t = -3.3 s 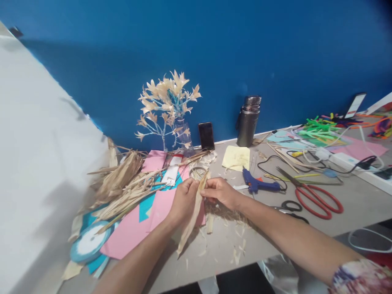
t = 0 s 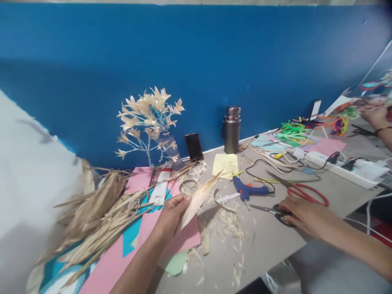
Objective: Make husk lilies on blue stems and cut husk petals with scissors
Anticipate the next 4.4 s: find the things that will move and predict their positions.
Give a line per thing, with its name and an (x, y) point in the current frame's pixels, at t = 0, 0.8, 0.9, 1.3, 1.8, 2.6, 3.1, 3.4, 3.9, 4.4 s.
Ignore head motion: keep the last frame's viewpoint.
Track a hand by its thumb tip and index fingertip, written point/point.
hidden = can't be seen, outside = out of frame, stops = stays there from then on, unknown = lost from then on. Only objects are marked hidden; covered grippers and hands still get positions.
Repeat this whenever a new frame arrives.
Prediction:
pale corn husk piece: (197, 200) (187, 196) (186, 200) (183, 210) (178, 216) (182, 198) (193, 214) (195, 216) (197, 229) (198, 235)
black-handled scissors: (276, 212) (229, 215) (222, 212) (216, 218) (205, 234) (188, 215) (195, 198) (197, 197) (193, 211) (191, 213)
left hand: (195, 198)/(189, 207) (182, 194)/(178, 205) (181, 196)/(177, 207) (180, 204)/(176, 214) (173, 211)/(168, 220) (176, 194)/(176, 200) (192, 200)/(192, 206) (191, 200)/(191, 210) (188, 217)/(191, 221) (190, 218)/(191, 220)
right hand: (285, 212)/(285, 214) (231, 226)/(232, 222) (224, 222)/(225, 219) (226, 222)/(233, 224) (219, 236)/(230, 240) (196, 208)/(195, 205) (196, 200)/(204, 201) (196, 202)/(203, 201) (195, 218)/(196, 210) (196, 221)/(196, 213)

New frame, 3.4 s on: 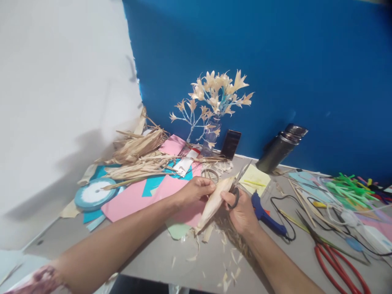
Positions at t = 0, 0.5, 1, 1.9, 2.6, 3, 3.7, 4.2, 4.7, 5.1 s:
pale corn husk piece: (214, 203) (211, 215) (210, 220) (224, 212) (219, 207) (218, 192) (222, 191) (220, 197) (220, 178) (205, 175)
black-handled scissors: (235, 189) (228, 197) (227, 198) (248, 191) (242, 189) (235, 192) (240, 191) (254, 182) (249, 185) (225, 205)
left hand: (221, 187)/(213, 196) (207, 199)/(209, 204) (209, 201)/(209, 204) (198, 182)/(196, 184) (221, 197)/(217, 202) (222, 192)/(218, 195) (223, 196)/(219, 196) (215, 191)/(208, 196) (209, 171)/(209, 174) (201, 166)/(200, 165)
right hand: (221, 192)/(225, 195) (214, 205)/(216, 199) (213, 207)/(215, 201) (231, 196)/(232, 190) (227, 192)/(230, 192) (221, 196)/(225, 196) (225, 193)/(229, 194) (247, 184)/(240, 183) (234, 185)/(237, 184) (228, 201)/(215, 212)

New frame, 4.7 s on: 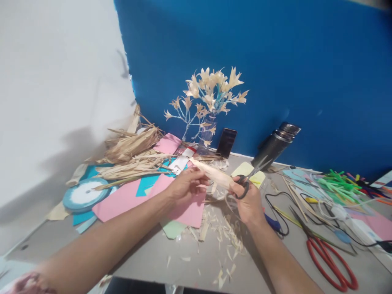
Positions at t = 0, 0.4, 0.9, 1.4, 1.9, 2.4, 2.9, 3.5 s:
pale corn husk piece: (216, 176) (200, 173) (198, 170) (202, 174) (204, 179) (199, 171) (207, 209) (221, 199)
black-handled scissors: (244, 182) (220, 202) (217, 204) (219, 204) (218, 205) (215, 207) (227, 196) (230, 190)
left hand: (204, 169)/(204, 172) (196, 164)/(195, 163) (196, 163)/(194, 163) (202, 168)/(201, 170) (206, 177)/(204, 180) (198, 166)/(199, 167) (213, 201)/(213, 202) (205, 176)/(200, 178)
right hand: (229, 182)/(233, 182) (223, 199)/(210, 210) (218, 207)/(211, 219) (212, 205)/(212, 217) (210, 203)/(210, 216) (211, 207)/(208, 219) (212, 203)/(215, 200) (218, 192)/(224, 199)

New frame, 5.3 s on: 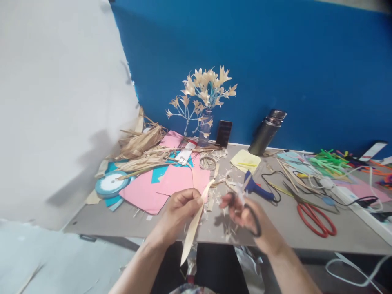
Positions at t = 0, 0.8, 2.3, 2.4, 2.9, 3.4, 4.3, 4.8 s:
pale corn husk piece: (194, 225) (212, 229) (225, 223) (227, 212) (241, 194) (257, 211) (245, 197) (239, 203)
black-handled scissors: (241, 208) (229, 222) (273, 219) (278, 220) (278, 204) stops
left hand: (204, 196)/(198, 210) (217, 205)/(215, 218) (219, 197)/(213, 203) (217, 194)/(209, 198) (225, 194)/(220, 196) (237, 208)/(232, 214) (228, 196)/(222, 203) (235, 199)/(233, 211)
right hand: (240, 205)/(223, 200) (227, 223)/(216, 239) (273, 224)/(270, 219) (282, 223)/(277, 218) (288, 213)/(285, 213) (241, 207)/(244, 210) (267, 198)/(253, 192) (240, 197)/(239, 210)

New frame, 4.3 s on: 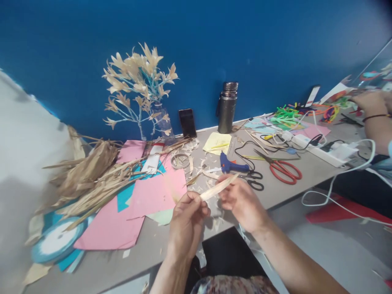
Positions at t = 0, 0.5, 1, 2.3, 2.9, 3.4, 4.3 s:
pale corn husk piece: (217, 189) (214, 197) (211, 205) (215, 218) (222, 197) (215, 194) (207, 203)
left hand: (200, 195)/(197, 204) (207, 196)/(210, 208) (208, 203)/(209, 216) (214, 208)/(214, 216) (220, 206)/(219, 219) (214, 201)/(214, 214) (203, 203)/(203, 207)
right hand: (234, 182)/(223, 179) (212, 190)/(216, 203) (211, 194)/(216, 205) (214, 194)/(225, 208) (220, 187)/(230, 200) (218, 183)/(222, 193) (213, 203)/(214, 210)

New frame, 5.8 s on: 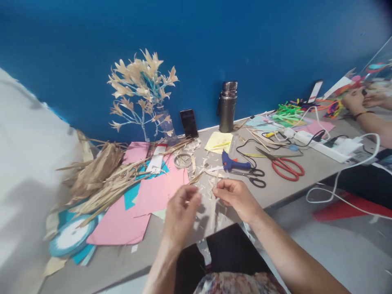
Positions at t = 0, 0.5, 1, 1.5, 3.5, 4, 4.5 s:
pale corn husk piece: (213, 210) (221, 192) (215, 202) (223, 212) (189, 174) (210, 176) (196, 198)
thin wooden stick: hidden hidden hidden hidden (258, 137) (233, 176) (197, 202)
left hand: (202, 192)/(199, 190) (221, 200)/(217, 209) (217, 201)/(214, 210) (214, 218)/(210, 224) (191, 181)/(188, 191) (207, 181)/(203, 190) (197, 194)/(196, 202)
right hand: (212, 191)/(217, 197) (219, 185)/(227, 193) (213, 200)/(219, 198) (244, 194)/(244, 188) (263, 145)/(266, 147) (248, 184)/(247, 182) (204, 209)/(203, 213)

